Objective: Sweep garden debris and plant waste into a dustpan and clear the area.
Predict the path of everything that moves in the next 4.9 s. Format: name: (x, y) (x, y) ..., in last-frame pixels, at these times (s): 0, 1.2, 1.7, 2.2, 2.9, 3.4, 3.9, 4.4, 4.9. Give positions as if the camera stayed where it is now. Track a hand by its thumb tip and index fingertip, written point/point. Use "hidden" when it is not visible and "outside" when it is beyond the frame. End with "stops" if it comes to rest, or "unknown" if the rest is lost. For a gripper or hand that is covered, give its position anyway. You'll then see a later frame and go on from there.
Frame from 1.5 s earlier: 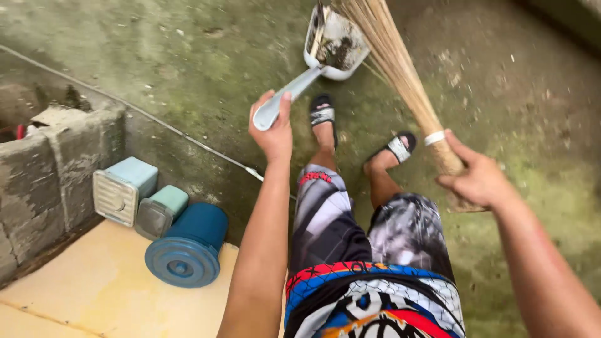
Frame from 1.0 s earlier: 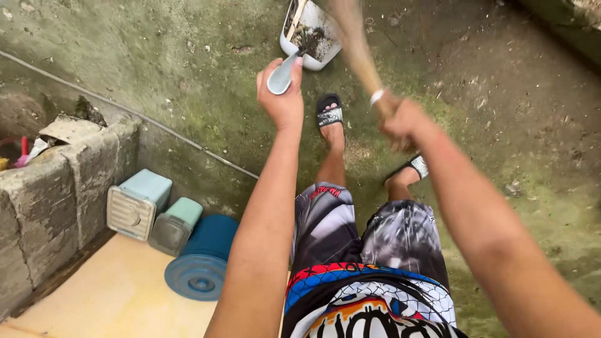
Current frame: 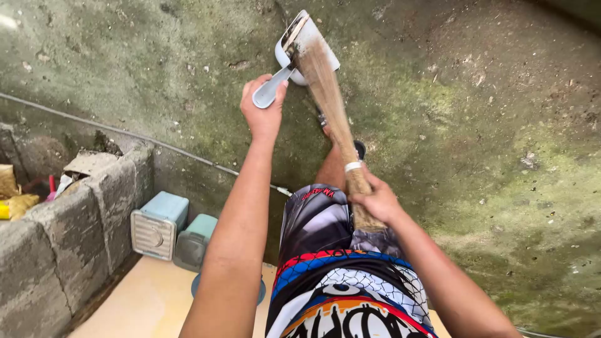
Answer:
white dustpan with long grey handle: (297, 58) outside outside outside outside outside outside outside outside
stick broom with white band: (339, 127) (83, 46) outside outside outside outside outside outside outside
left hand: (285, 84)/(271, 78) outside outside outside outside outside outside outside outside
right hand: (353, 199)/(359, 166) (134, 136)/(126, 74) outside outside outside outside outside outside outside

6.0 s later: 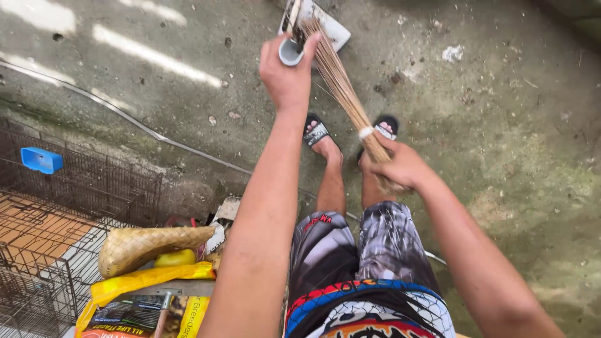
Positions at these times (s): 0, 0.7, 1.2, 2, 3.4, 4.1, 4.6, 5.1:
white dustpan with long grey handle: (305, 33) (267, 30) (295, 33) (570, 143) outside outside outside outside
stick broom with white band: (347, 101) (327, 86) (384, 72) (572, 225) outside outside outside outside
left hand: (317, 37)/(289, 37) (269, 32)/(246, 34) (269, 56)/(251, 52) (478, 159)/(466, 130) outside outside outside outside
right hand: (371, 164)/(375, 126) (364, 148)/(364, 112) (384, 137)/(399, 110) (499, 298)/(539, 262) outside outside outside outside

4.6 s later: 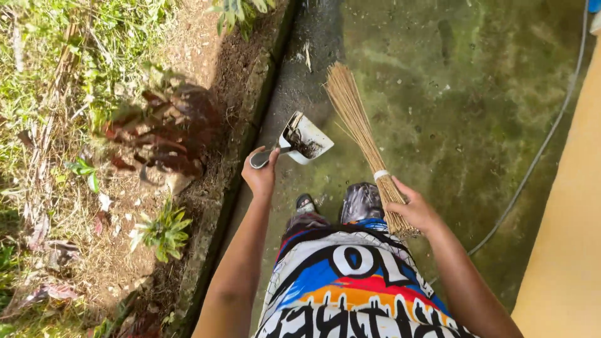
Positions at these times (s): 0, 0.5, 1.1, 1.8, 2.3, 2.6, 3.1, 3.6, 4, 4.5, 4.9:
white dustpan with long grey handle: (300, 143) (300, 53) (293, 36) (291, 43) outside outside outside outside outside outside outside
stick broom with white band: (368, 148) (353, 42) (333, 73) (329, 70) (388, 6) outside outside outside outside outside outside
left hand: (277, 150)/(265, 150) (292, 69)/(282, 72) (295, 49)/(286, 53) (294, 58)/(285, 64) (302, 18)/(292, 24) outside outside outside outside outside outside
right hand: (388, 207)/(392, 177) (367, 65)/(368, 51) (367, 80)/(359, 76) (365, 84)/(358, 76) (416, 38)/(416, 22) (445, 15)/outside outside outside outside outside outside

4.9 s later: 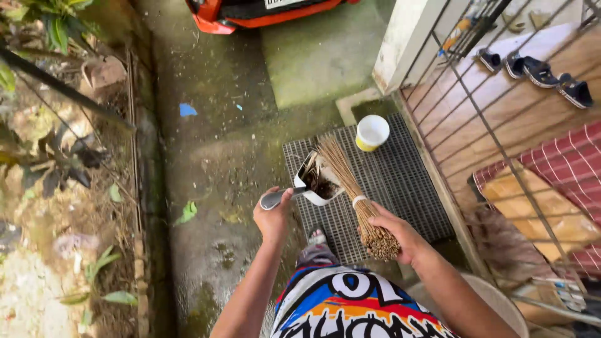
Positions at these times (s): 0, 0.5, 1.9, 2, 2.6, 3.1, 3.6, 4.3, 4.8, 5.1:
white dustpan with long grey handle: (316, 182) (319, 40) outside outside outside outside outside outside outside outside
stick broom with white band: (354, 191) (356, 28) outside outside outside outside outside outside outside outside
left hand: (291, 189)/(281, 187) (296, 44)/(287, 48) outside outside outside outside outside outside outside outside
right hand: (375, 218)/(366, 201) (368, 44)/(359, 43) outside outside outside outside outside outside outside outside

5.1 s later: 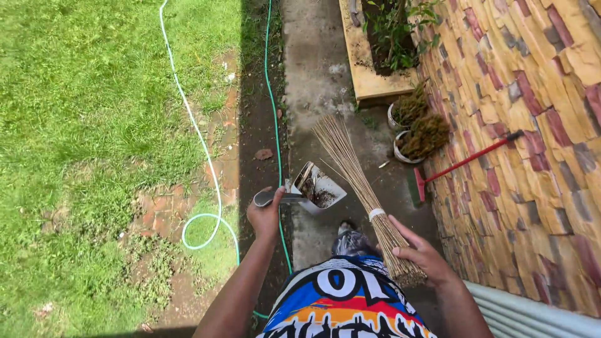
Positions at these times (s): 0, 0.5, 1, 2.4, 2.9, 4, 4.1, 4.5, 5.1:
white dustpan with long grey handle: (313, 192) (302, 52) outside outside outside outside outside outside outside
stick broom with white band: (366, 197) (343, 47) outside outside outside outside outside outside outside
left hand: (282, 191)/(273, 191) (270, 57)/(264, 63) outside outside outside outside outside outside outside
right hand: (394, 249)/(389, 217) (363, 69)/(359, 58) outside outside outside outside outside outside outside

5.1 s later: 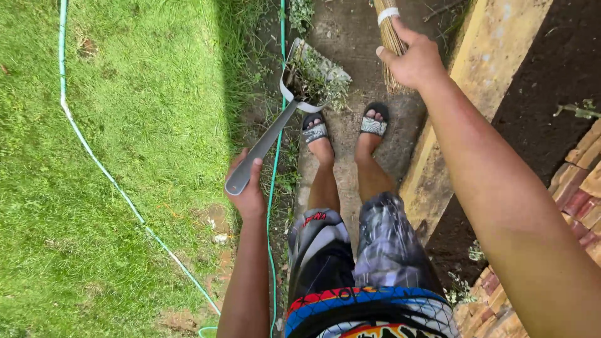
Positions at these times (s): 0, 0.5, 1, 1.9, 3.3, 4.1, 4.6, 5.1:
white dustpan with long grey handle: (304, 90) (316, 58) (322, 45) (325, 29) (255, 96) (267, 83) (293, 73) (337, 78)
stick broom with white band: (390, 26) (447, 80) (448, 37) hidden (330, 100) (355, 87) (393, 113) hidden
variegated leafy plant clipping: (324, 84) (334, 52) (341, 42) (344, 23) (274, 90) (287, 74) (310, 72) (349, 78)
left hand: (259, 159)/(245, 151) (273, 132)/(255, 126) (273, 118)/(254, 109) (287, 106)/(264, 99) (223, 171)/(209, 164) (215, 162)/(203, 155) (233, 142)/(217, 130) (267, 120)/(251, 105)
right hand: (382, 57)/(397, 20) (464, 147)/(473, 116) (431, 76)/(459, 40) unknown

